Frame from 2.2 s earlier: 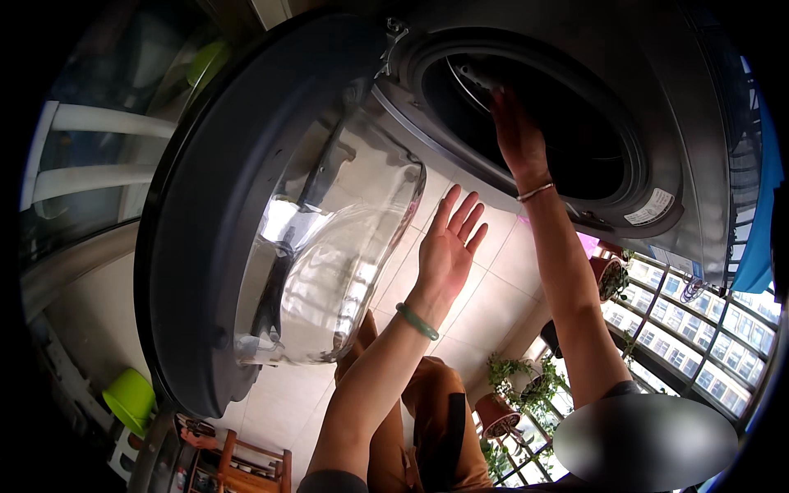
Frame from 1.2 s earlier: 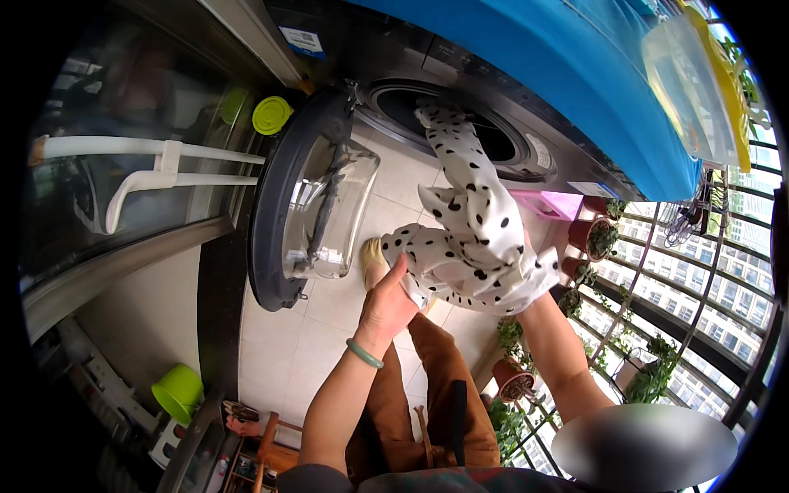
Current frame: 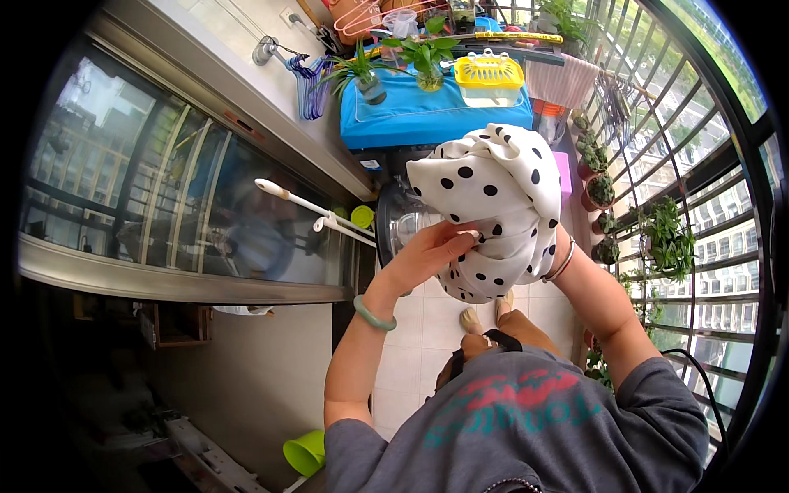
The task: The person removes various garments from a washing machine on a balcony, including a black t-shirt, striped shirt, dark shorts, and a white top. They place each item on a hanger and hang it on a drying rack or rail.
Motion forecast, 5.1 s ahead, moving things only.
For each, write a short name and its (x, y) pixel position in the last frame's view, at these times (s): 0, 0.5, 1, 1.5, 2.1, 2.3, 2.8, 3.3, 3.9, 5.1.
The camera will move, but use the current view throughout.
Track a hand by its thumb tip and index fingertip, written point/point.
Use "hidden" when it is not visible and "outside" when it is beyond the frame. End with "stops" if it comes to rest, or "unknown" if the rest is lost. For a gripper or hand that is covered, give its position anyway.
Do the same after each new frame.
white pants with black polka dots: (496, 207) (478, 218) (480, 210) (507, 174) (515, 178) (506, 171) (522, 226) (523, 195) (503, 192) (508, 159)
left hand: (473, 241)/(474, 236) (414, 203)/(402, 182) (460, 128)/(467, 100) (448, 165)/(447, 144) (410, 171)/(393, 171) (405, 66)/(425, 98) outside/(545, 39) (463, 62)/(495, 82) (397, 102)/(390, 94) (386, 95)/(377, 91)
right hand: (510, 179)/(472, 182) (523, 179)/(499, 178) (511, 147)/(512, 104) (528, 94)/(501, 69) (585, 66)/(562, 52) (545, 70)/(538, 59) (501, 166)/(515, 121) (554, 117)/(566, 91) (598, 146)/(608, 138) (595, 118)/(601, 108)

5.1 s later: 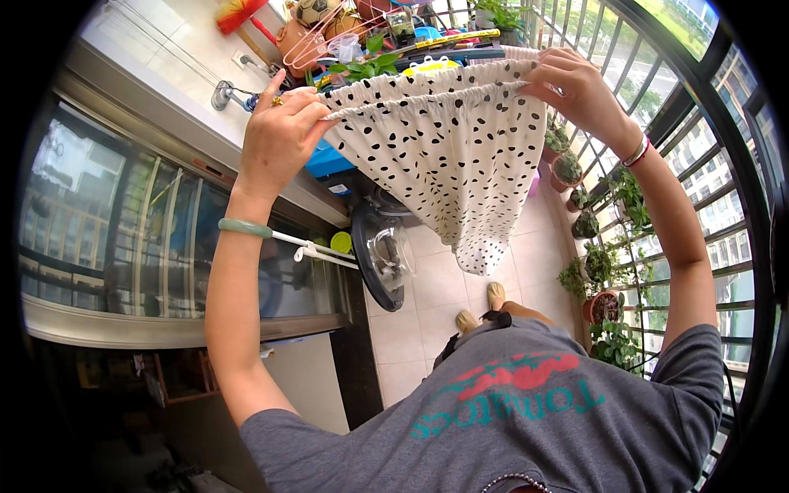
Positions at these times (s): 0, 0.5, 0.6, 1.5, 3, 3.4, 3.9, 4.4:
white pants with black polka dots: (450, 150) (457, 153) (460, 156) (528, 106) (555, 76) (552, 77) (552, 79) (554, 87)
left hand: (330, 117)/(321, 116) (375, 128)/(360, 127) (391, 138)/(375, 136) (510, 82)/(512, 85) (552, 75)/(554, 79) (548, 76)/(551, 80) (549, 79)/(552, 82) (549, 86)/(552, 90)
right hand: (525, 93)/(528, 83) (540, 102)/(546, 96) (546, 107)/(552, 102) (556, 104)/(554, 110) (544, 69)/(543, 68) (559, 91)/(563, 89) stops

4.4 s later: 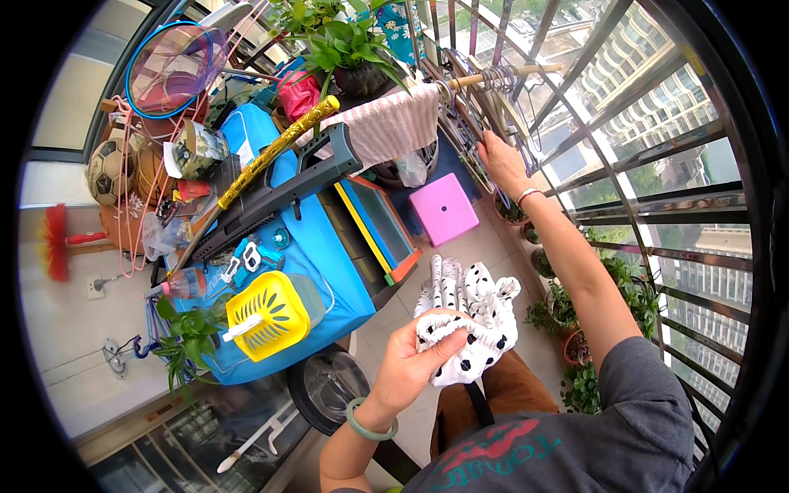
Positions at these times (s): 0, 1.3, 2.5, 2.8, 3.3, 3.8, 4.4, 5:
white pants with black polka dots: (471, 320) (459, 340) outside outside outside outside outside outside
brown wooden clip hanger: (475, 117) (506, 187) outside outside outside outside outside outside
left hand: (459, 337)/(467, 325) (444, 332)/(457, 327) outside outside outside outside outside outside
right hand: (480, 145)/(488, 142) (526, 243)/(529, 234) outside outside outside outside outside outside

